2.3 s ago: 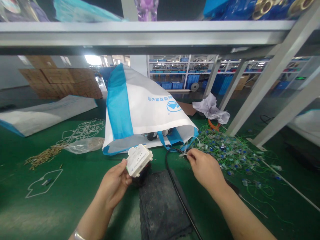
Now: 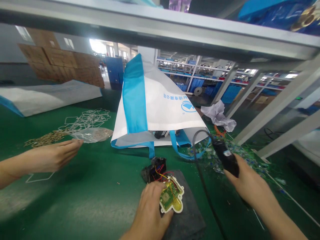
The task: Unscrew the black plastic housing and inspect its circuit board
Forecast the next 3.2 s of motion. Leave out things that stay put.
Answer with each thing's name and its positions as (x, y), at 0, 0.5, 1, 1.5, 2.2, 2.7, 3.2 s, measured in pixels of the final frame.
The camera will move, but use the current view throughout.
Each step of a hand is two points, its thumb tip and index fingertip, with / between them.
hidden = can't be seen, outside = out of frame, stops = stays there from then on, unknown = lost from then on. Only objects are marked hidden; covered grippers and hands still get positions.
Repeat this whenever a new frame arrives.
black electric screwdriver: (248, 173) (248, 152) (237, 155) (220, 161) (206, 165) (208, 157) (211, 154)
left hand: (165, 206)/(166, 187) (168, 202)/(181, 195) (169, 201)/(182, 194) (166, 203)/(178, 190) (167, 204)/(175, 189) (170, 204)/(175, 189) (169, 203)/(173, 190)

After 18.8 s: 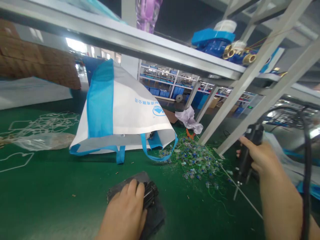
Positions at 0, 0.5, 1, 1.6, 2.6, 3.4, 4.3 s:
black plastic housing: (149, 194) (148, 192) (132, 175) (131, 178) (116, 171) (122, 176) (123, 177)
white casing with circuit board: hidden hidden (144, 177) (142, 180) (141, 175) (135, 188) (139, 176)
left hand: (137, 201)/(142, 186) (140, 202)/(139, 196) (138, 177)/(135, 172) (133, 188)/(133, 177) (119, 176)/(120, 169) (126, 181)/(125, 172) (118, 172)/(124, 172)

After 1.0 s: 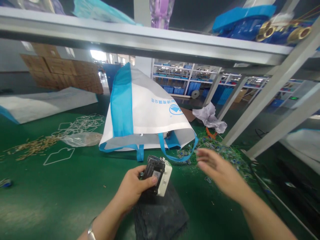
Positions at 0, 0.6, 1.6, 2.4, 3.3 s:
black plastic housing: (154, 175) (152, 178) (138, 169) (143, 174) (144, 175)
white casing with circuit board: (165, 177) (162, 180) (162, 175) (156, 187) (160, 176)
left hand: (160, 177)/(155, 171) (154, 188)/(153, 176) (141, 174)/(141, 167) (148, 180)/(145, 171) (140, 171)/(144, 170)

